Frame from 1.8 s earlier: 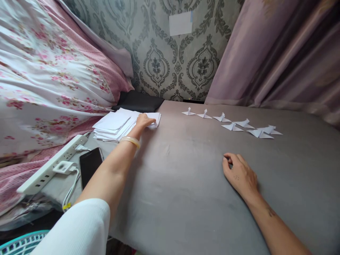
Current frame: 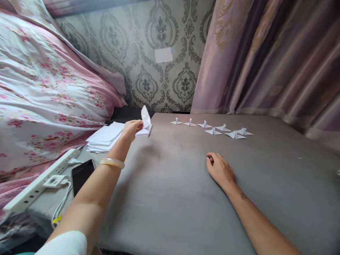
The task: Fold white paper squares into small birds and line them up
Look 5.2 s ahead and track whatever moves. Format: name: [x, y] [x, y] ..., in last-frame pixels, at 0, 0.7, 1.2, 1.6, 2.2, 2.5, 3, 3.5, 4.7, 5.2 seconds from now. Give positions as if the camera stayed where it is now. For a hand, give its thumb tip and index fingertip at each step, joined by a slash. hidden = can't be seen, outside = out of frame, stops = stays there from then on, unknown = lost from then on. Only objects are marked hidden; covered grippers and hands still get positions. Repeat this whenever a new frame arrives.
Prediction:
white paper square: [146, 118] [191, 165] [192, 166] [195, 167] [195, 160] [196, 162] [195, 162] [198, 163] [194, 160] [195, 158]
left hand: [143, 122]/[144, 123] [190, 160]/[190, 159] [183, 163]/[182, 152] [175, 171]/[188, 164] [186, 167]/[187, 166] [188, 163]/[183, 167] [184, 164]/[181, 163] [196, 171]/[196, 163] [182, 166]/[190, 165] [189, 160]/[188, 162]
right hand: [209, 158]/[206, 156] [197, 164]/[199, 170] [204, 167]/[199, 167] [208, 170]/[200, 165] [202, 166]/[204, 169] [204, 164]/[208, 171] [204, 166]/[210, 172] [210, 166]/[210, 167] [199, 167]/[196, 166] [199, 162]/[200, 167]

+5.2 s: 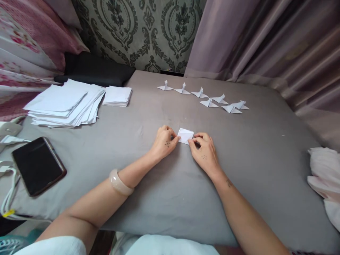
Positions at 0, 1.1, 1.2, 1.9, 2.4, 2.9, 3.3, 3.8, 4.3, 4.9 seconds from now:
left hand: [179, 137]/[177, 140] [180, 147]/[180, 140] [180, 148]/[178, 144] [179, 139]/[179, 139] [182, 136]/[181, 123] [183, 138]/[188, 139] [183, 137]/[185, 133] [185, 137]/[184, 137] [185, 136]/[185, 135] [176, 136]/[181, 135]
right hand: [190, 141]/[190, 145] [190, 143]/[181, 136] [190, 143]/[181, 136] [185, 140]/[185, 132] [194, 135]/[201, 125] [197, 140]/[194, 135] [191, 138]/[188, 137] [193, 137]/[191, 132] [192, 137]/[190, 137] [192, 146]/[183, 137]

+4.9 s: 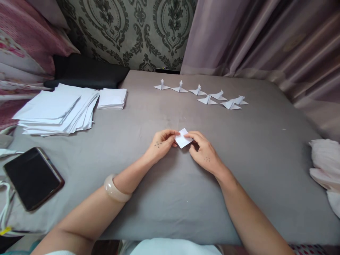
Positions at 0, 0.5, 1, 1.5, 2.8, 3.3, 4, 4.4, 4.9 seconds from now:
left hand: [176, 137]/[181, 135] [174, 143]/[179, 142] [177, 138]/[175, 140] [177, 138]/[175, 139] [178, 137]/[174, 140] [177, 137]/[172, 139] [171, 136]/[171, 135] [173, 146]/[176, 147] [172, 148]/[172, 148]
right hand: [193, 146]/[183, 137] [188, 144]/[184, 143] [188, 140]/[187, 142] [188, 140]/[187, 142] [186, 138]/[187, 144] [186, 138]/[188, 142] [189, 141]/[186, 140] [187, 148]/[182, 148] [193, 151]/[187, 151]

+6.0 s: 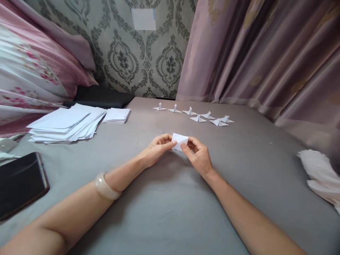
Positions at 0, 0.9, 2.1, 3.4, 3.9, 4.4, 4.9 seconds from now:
white paper square: [180, 142] [177, 138] [179, 148] [177, 148] [176, 148] [172, 150] [173, 144]
left hand: [178, 141]/[177, 142] [174, 139]/[177, 138] [179, 151]/[183, 148] [180, 145]/[181, 146] [178, 147]/[178, 149] [178, 144]/[178, 145] [170, 141]/[168, 138]
right hand: [182, 144]/[181, 141] [178, 146]/[178, 141] [184, 142]/[187, 136] [184, 144]/[184, 136] [181, 146]/[182, 146] [183, 148]/[177, 150] [186, 150]/[177, 146]

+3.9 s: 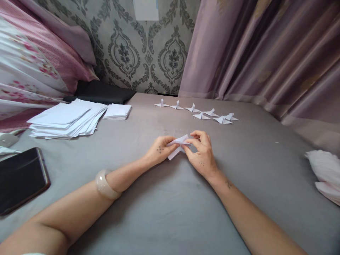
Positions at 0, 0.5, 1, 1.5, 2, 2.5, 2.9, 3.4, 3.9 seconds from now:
white paper square: [178, 146] [175, 148] [175, 142] [178, 140] stops
left hand: [181, 145]/[180, 147] [181, 142]/[180, 143] [172, 139]/[170, 136] [178, 146]/[176, 144] [174, 146]/[173, 148] [176, 146]/[175, 147] stops
right hand: [184, 144]/[184, 145] [185, 147]/[179, 149] [189, 148]/[180, 144] [184, 151]/[183, 153] [186, 150]/[185, 153] [186, 149]/[187, 153] [186, 149]/[187, 154] [187, 149]/[189, 153] [189, 151]/[180, 150]

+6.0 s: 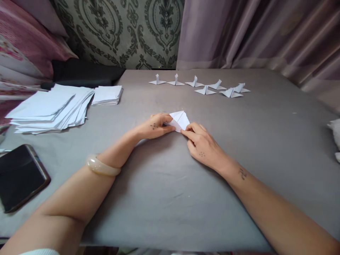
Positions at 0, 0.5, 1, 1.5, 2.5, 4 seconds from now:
left hand: [176, 128]/[174, 130] [175, 125]/[179, 123] [179, 129]/[181, 132] [180, 137]/[185, 135] [179, 136]/[175, 141] [178, 127]/[180, 118]
right hand: [193, 140]/[179, 134] [193, 140]/[178, 134] [193, 140]/[180, 139] [207, 137]/[195, 140] [191, 131]/[191, 131] [192, 132]/[186, 132]

